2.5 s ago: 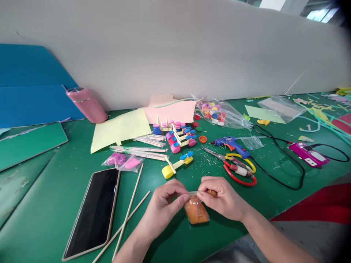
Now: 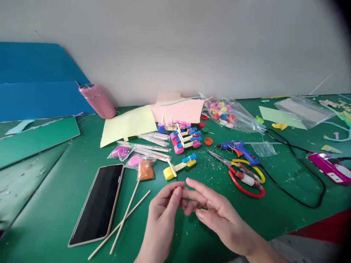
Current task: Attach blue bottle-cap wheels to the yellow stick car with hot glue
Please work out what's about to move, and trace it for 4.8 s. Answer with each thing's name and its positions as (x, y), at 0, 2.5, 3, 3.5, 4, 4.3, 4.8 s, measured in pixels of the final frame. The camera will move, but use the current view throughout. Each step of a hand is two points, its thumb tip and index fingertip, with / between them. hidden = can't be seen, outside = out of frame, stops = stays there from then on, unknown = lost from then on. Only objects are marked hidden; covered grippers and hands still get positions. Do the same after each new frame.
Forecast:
small lump of orange clay: hidden hidden hidden hidden (183, 200) (192, 193) (193, 191)
left hand: (182, 190)/(185, 185) (173, 176)/(192, 166) unknown
right hand: (197, 210)/(187, 181) (163, 253)/(162, 194) unknown

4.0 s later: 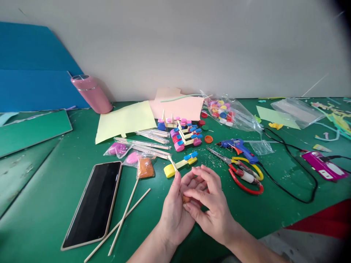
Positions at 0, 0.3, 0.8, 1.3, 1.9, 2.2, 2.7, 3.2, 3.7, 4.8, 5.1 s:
small lump of orange clay: (186, 198) (196, 190) (197, 188) (196, 187) (199, 184) (200, 184) (199, 186) (199, 185) (197, 187) (200, 185) (200, 185)
left hand: (181, 171)/(199, 170) (190, 179)/(202, 183) (195, 180)/(202, 189) (194, 177)/(209, 185) (190, 176)/(201, 184) (196, 182)/(203, 184) (196, 182)/(201, 186) (194, 181)/(202, 184) (192, 181)/(200, 186) (195, 182)/(205, 186) (192, 179)/(204, 187)
right hand: (187, 205)/(184, 193) (197, 192)/(194, 187) (204, 188)/(198, 186) (213, 176)/(209, 188) (200, 185)/(196, 180) (198, 191)/(197, 173) (199, 188)/(194, 182) (198, 189)/(192, 177) (197, 190)/(192, 182) (198, 194)/(193, 180) (199, 188)/(194, 183)

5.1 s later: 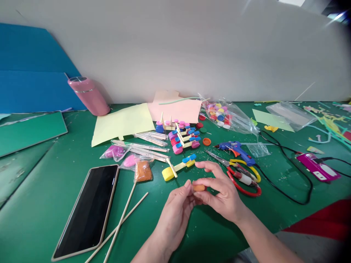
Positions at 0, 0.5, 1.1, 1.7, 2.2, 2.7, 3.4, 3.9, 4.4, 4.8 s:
small lump of orange clay: (199, 188) (199, 189) (197, 186) (192, 193) (193, 185) (193, 184) (197, 201) (194, 195) (193, 184) (194, 185)
left hand: (191, 182)/(203, 190) (197, 187)/(205, 196) (194, 182)/(199, 189) (189, 185)/(194, 196) (191, 183)/(195, 192) (188, 179)/(197, 189) (195, 193)/(199, 208) (192, 185)/(196, 199) (188, 180)/(195, 192) (190, 182)/(196, 190)
right hand: (198, 191)/(193, 186) (198, 193)/(192, 186) (200, 190)/(195, 182) (194, 192)/(188, 191) (199, 182)/(187, 176) (192, 187)/(190, 187) (199, 204)/(190, 199) (194, 190)/(192, 189) (194, 188)/(189, 183) (194, 194)/(189, 177)

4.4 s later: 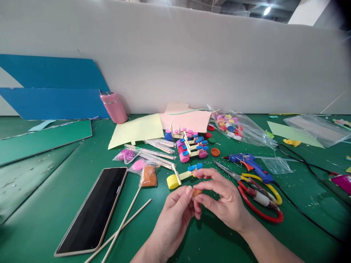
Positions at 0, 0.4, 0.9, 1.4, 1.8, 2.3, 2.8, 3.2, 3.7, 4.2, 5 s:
small lump of orange clay: (197, 193) (198, 194) (204, 202) (203, 195) (203, 196) (202, 197) (199, 199) (199, 199) (200, 198) (200, 197) (201, 192)
left hand: (192, 188)/(199, 202) (194, 190)/(200, 199) (202, 196)/(207, 207) (199, 191)/(206, 205) (200, 192)/(203, 201) (201, 192)/(207, 204) (201, 193)/(203, 200) (202, 195)/(206, 210) (201, 192)/(203, 200) (192, 185)/(204, 202) (199, 191)/(202, 210)
right hand: (199, 197)/(193, 191) (198, 204)/(193, 183) (205, 207)/(197, 201) (204, 201)/(199, 191) (202, 206)/(197, 184) (205, 202)/(196, 190) (198, 206)/(193, 190) (201, 204)/(195, 196) (197, 211)/(193, 186) (199, 206)/(196, 193) (203, 199)/(194, 187)

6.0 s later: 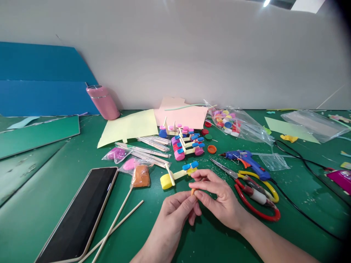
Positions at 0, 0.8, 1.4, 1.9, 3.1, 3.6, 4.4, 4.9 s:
left hand: (197, 194)/(202, 212) (192, 190)/(199, 205) (192, 188)/(199, 200) (194, 191)/(200, 209) (192, 194)/(200, 195) (194, 194)/(199, 193) (199, 197)/(201, 197) (202, 201)/(203, 202)
right hand: (199, 192)/(188, 187) (199, 197)/(188, 189) (203, 189)/(190, 183) (196, 191)/(187, 187) (198, 195)/(188, 186) (200, 197)/(192, 188) (201, 201)/(190, 194) (203, 204)/(191, 195)

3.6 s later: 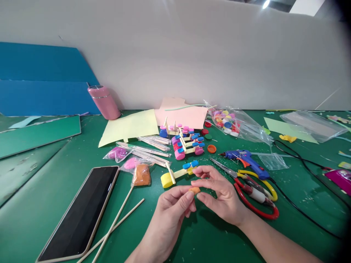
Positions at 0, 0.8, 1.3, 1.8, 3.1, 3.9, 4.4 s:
small lump of orange clay: (195, 191) (195, 193) (197, 195) (195, 192) (196, 189) (193, 191) (187, 187)
left hand: (195, 192)/(199, 191) (199, 195)/(201, 195) (202, 199)/(203, 200) (197, 192)/(200, 196) (189, 185)/(201, 203) (193, 189)/(196, 195) (187, 184)/(190, 193)
right hand: (200, 195)/(192, 186) (201, 199)/(190, 192) (203, 202)/(191, 193) (200, 195)/(191, 186) (197, 193)/(191, 188) (194, 201)/(188, 182) (191, 215)/(187, 174)

